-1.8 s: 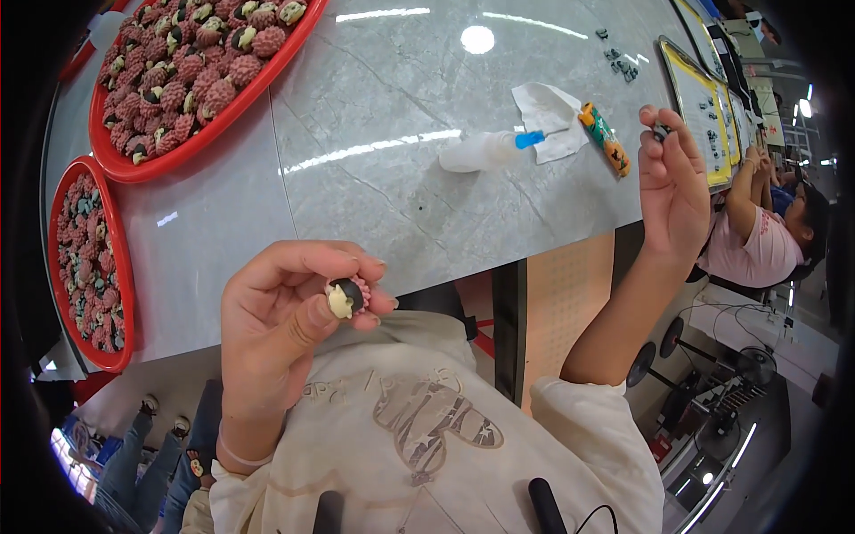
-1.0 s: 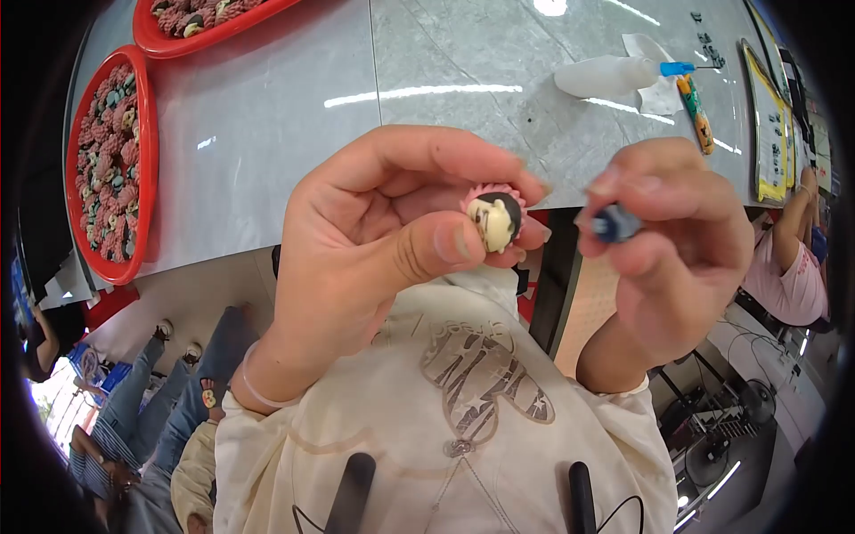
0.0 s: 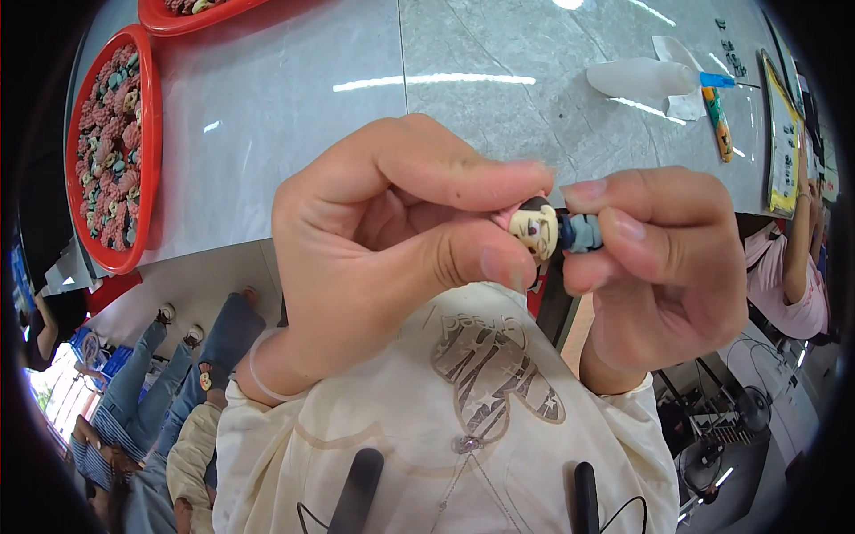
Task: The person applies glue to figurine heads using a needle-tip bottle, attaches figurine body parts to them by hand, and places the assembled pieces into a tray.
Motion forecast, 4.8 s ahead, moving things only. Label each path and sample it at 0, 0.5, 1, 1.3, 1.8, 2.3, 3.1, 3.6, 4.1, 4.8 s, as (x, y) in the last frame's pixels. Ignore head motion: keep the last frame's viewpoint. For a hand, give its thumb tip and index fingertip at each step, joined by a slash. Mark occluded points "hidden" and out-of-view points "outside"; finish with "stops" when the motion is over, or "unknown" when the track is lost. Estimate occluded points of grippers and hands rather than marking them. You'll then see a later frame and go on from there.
needle-tip glue bottle: (644, 79) (644, 79) (644, 79) (644, 79) (644, 79) (645, 57) (733, 180) (722, 231) (713, 246) (651, 62)
pink-capped figurine head: (532, 228) (467, 169) hidden hidden hidden hidden hidden hidden hidden hidden
blue-gray figurine body: (581, 232) (493, 184) hidden hidden hidden hidden hidden hidden hidden hidden
pink-capped figurine head: hidden hidden hidden hidden hidden outside (442, 167) (459, 178) (449, 185) (393, 177)
left hand: (532, 293)/(502, 185) (510, 246)/(498, 135) (100, 174)/(88, 146) (108, 149)/(103, 131) unknown
right hand: (568, 281)/(623, 223) (510, 247)/(544, 193) (562, 192)/(572, 129) (547, 155)/(553, 116) (573, 169)/(575, 151) (637, 92)/(649, 51) (789, 286)/(747, 125) (784, 246)/(725, 105) (790, 263)/(770, 159) (604, 100)/(645, 53)

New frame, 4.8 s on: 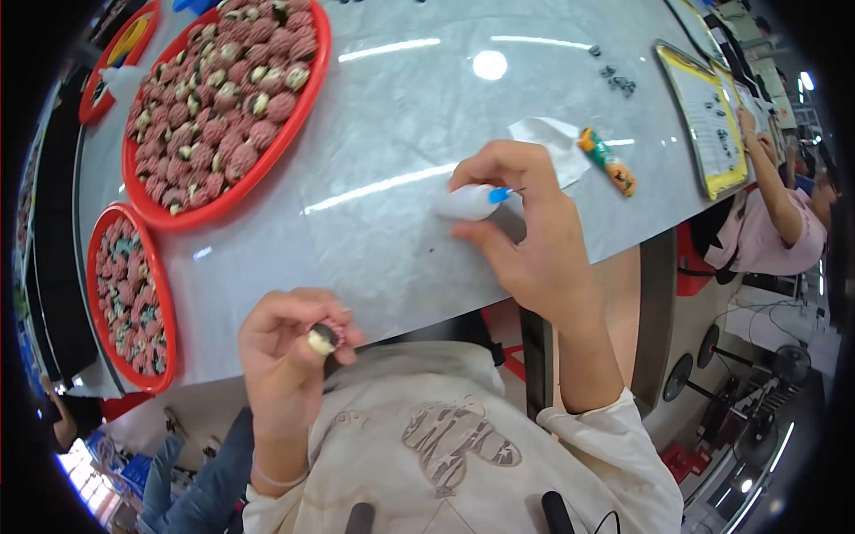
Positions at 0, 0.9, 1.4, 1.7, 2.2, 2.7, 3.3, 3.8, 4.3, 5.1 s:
needle-tip glue bottle: (469, 203) (469, 203) (469, 203) (469, 203) (469, 203) (469, 203) (462, 198) (477, 280) (473, 298) (503, 331)
pink-capped figurine head: (325, 336) (354, 329) (368, 361) (375, 364) (321, 349) hidden hidden hidden hidden hidden
blue-gray figurine body: hidden (570, 272) (405, 358) (401, 360) (335, 355) hidden hidden hidden hidden hidden
pink-capped figurine head: hidden hidden hidden hidden hidden hidden (177, 206) (320, 296) (355, 330) (364, 328)
left hand: (310, 343)/(318, 310) (334, 343)/(349, 287) (357, 383)/(358, 316) (379, 399)/(362, 340) (331, 365)/(306, 304) (102, 260)/(97, 235) (162, 221)/(173, 168) (306, 309)/(328, 261) (340, 348)/(363, 281) (355, 338)/(370, 287)
right hand: (479, 217)/(497, 165) (588, 290)/(577, 241) (419, 363)/(424, 342) (410, 358)/(422, 353) (382, 376)/(393, 346) (446, 327)/(461, 275) (476, 206)/(483, 160) (508, 317)/(534, 200) (564, 311)/(520, 205) (583, 364)/(585, 257)

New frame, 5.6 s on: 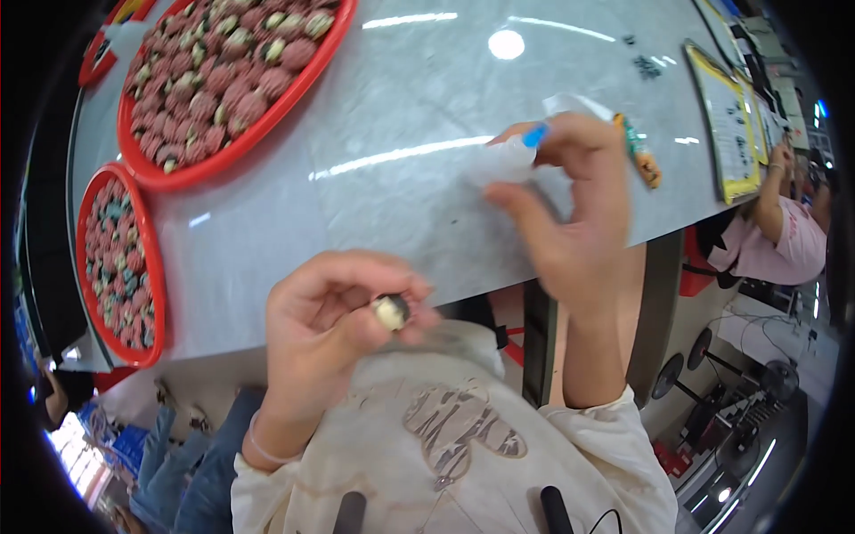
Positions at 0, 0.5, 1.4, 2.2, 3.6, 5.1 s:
needle-tip glue bottle: (502, 160) (494, 164) (494, 164) (494, 164) (494, 164) (547, 277)
pink-capped figurine head: (391, 311) (384, 308) (393, 331) (396, 335) hidden hidden
blue-gray figurine body: hidden hidden (451, 321) (426, 332) hidden hidden
left hand: (381, 327)/(395, 279) (375, 317)/(382, 277) (386, 352)/(389, 269) (402, 379)/(381, 306) (146, 297)/(133, 274) (295, 349)/(319, 271)
right hand: (509, 184)/(542, 139) (652, 73)/(656, 68) (466, 352)/(472, 292) (440, 319)/(447, 335) (533, 283)/(536, 273) (603, 323)/(581, 185)

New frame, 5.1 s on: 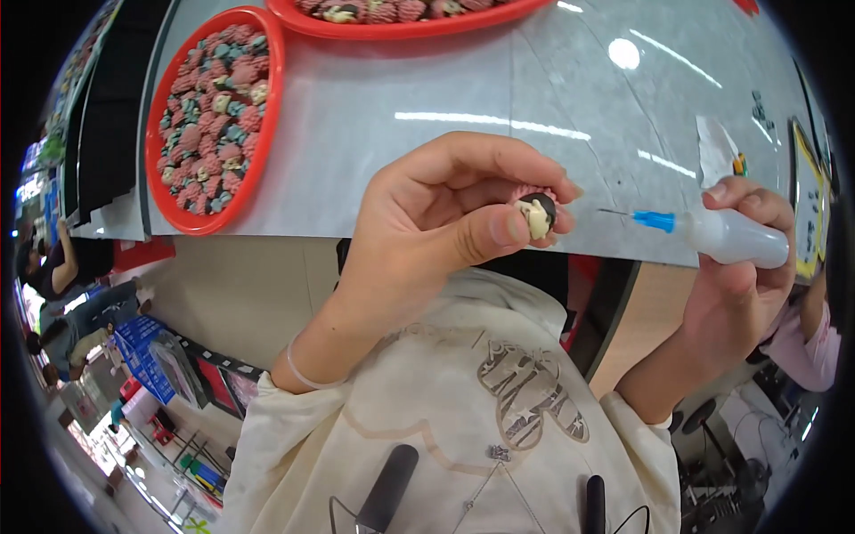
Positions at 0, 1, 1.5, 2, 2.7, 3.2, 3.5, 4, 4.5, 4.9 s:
needle-tip glue bottle: (732, 238) (709, 301) (705, 181) (659, 126) stops
pink-capped figurine head: (534, 212) (556, 244) (559, 240) (523, 220) (543, 229) (578, 252) (579, 257) (562, 247) (258, 104) hidden
blue-gray figurine body: hidden hidden hidden hidden (781, 174) (631, 258) (607, 269) (584, 252) (282, 99) hidden
left hand: (533, 225)/(538, 169) (554, 255)/(555, 202) (563, 247)/(557, 199) (515, 219)/(512, 187) (531, 232)/(532, 192) (584, 268)/(561, 196) (580, 276)/(559, 211) (562, 275)/(541, 218) (322, 122)/(310, 70) (206, 46)/(208, 23)
right hand: (751, 287)/(737, 192) (719, 369)/(747, 258) (716, 205)/(735, 163) (728, 146)/(745, 110) (785, 182)/(784, 156) (626, 298)/(654, 252) (597, 297)/(641, 264) (578, 261)/(615, 248) (606, 278)/(638, 226) (642, 228)/(660, 201)

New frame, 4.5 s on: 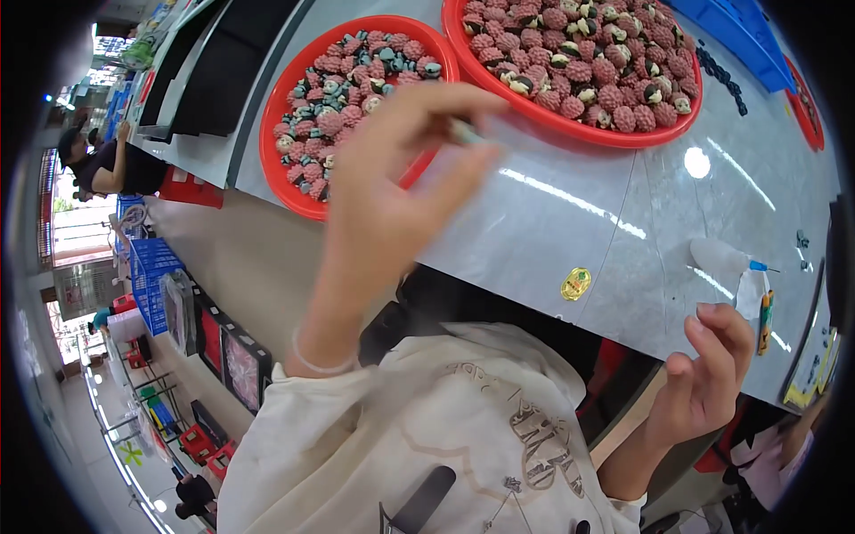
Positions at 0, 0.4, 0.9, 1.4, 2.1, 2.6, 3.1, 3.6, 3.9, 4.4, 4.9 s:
needle-tip glue bottle: (720, 256) (720, 256) (720, 256) (706, 270) (734, 351) (725, 384) (754, 306) (723, 232) (737, 237) (717, 250) (709, 247)
pink-capped figurine head: hidden hidden hidden (620, 227) (639, 319) (635, 322) (640, 316) (626, 309) (624, 302) (623, 300) (627, 307)
left hand: (495, 171)/(500, 121) (411, 47)/(411, 22) (540, 33)/(537, 7) (621, 248)/(619, 199) (646, 323)/(647, 285) (638, 323)/(641, 291) (644, 323)/(640, 295) (627, 308)/(624, 288) (628, 297)/(619, 282) (627, 295)/(618, 277) (629, 304)/(626, 287)
right hand: (658, 359)/(687, 326) (688, 328)/(706, 310) (724, 325)/(731, 311) (706, 282)/(713, 253) (753, 382)/(755, 316) (711, 447)/(763, 370) (753, 335)/(764, 307) (706, 258)/(731, 215) (717, 265)/(735, 223) (707, 268)/(721, 234) (797, 258)/(801, 248)

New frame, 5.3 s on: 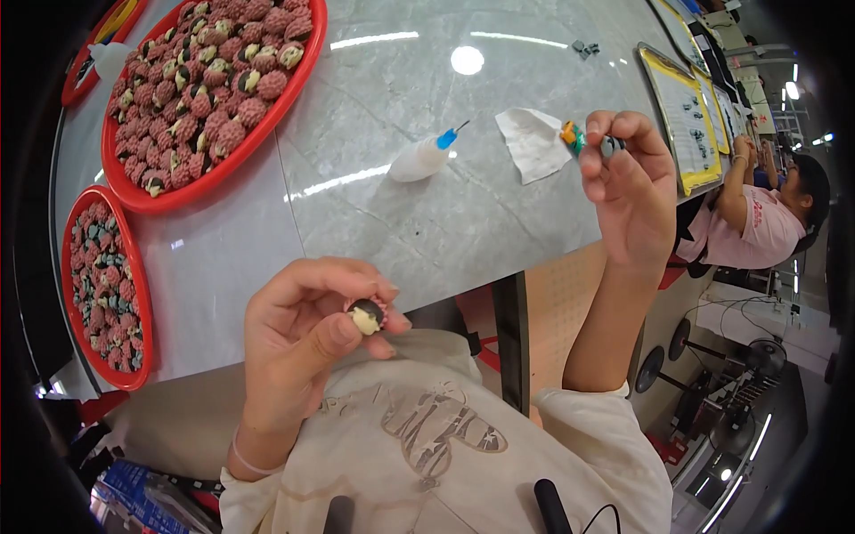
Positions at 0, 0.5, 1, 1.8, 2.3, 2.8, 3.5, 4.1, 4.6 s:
needle-tip glue bottle: (418, 160) (418, 160) (418, 160) (418, 160) (418, 160) (418, 160) (418, 160) (435, 224) (511, 256)
pink-capped figurine head: (366, 314) (366, 338) (366, 348) (361, 313) hidden hidden hidden hidden hidden
blue-gray figurine body: (609, 147) (502, 278) (407, 341) (379, 312) hidden hidden hidden hidden hidden
pink-capped figurine head: hidden hidden hidden hidden hidden hidden hidden (256, 293) (336, 304)
left hand: (349, 318)/(362, 283) (348, 354)/(360, 286) (353, 379)/(358, 307) (364, 349)/(360, 287) (127, 285)/(113, 261) (102, 276)/(92, 255) (201, 52)/(192, 42) (249, 312)/(259, 249) (314, 323)/(344, 253)
right hand: (626, 154)/(612, 123) (523, 308)/(505, 245) (411, 354)/(421, 337) (388, 321)/(400, 313) (441, 288)/(438, 261) (447, 267)/(436, 256) (527, 227)/(521, 217) (437, 243)/(431, 186) (585, 331)/(519, 211)

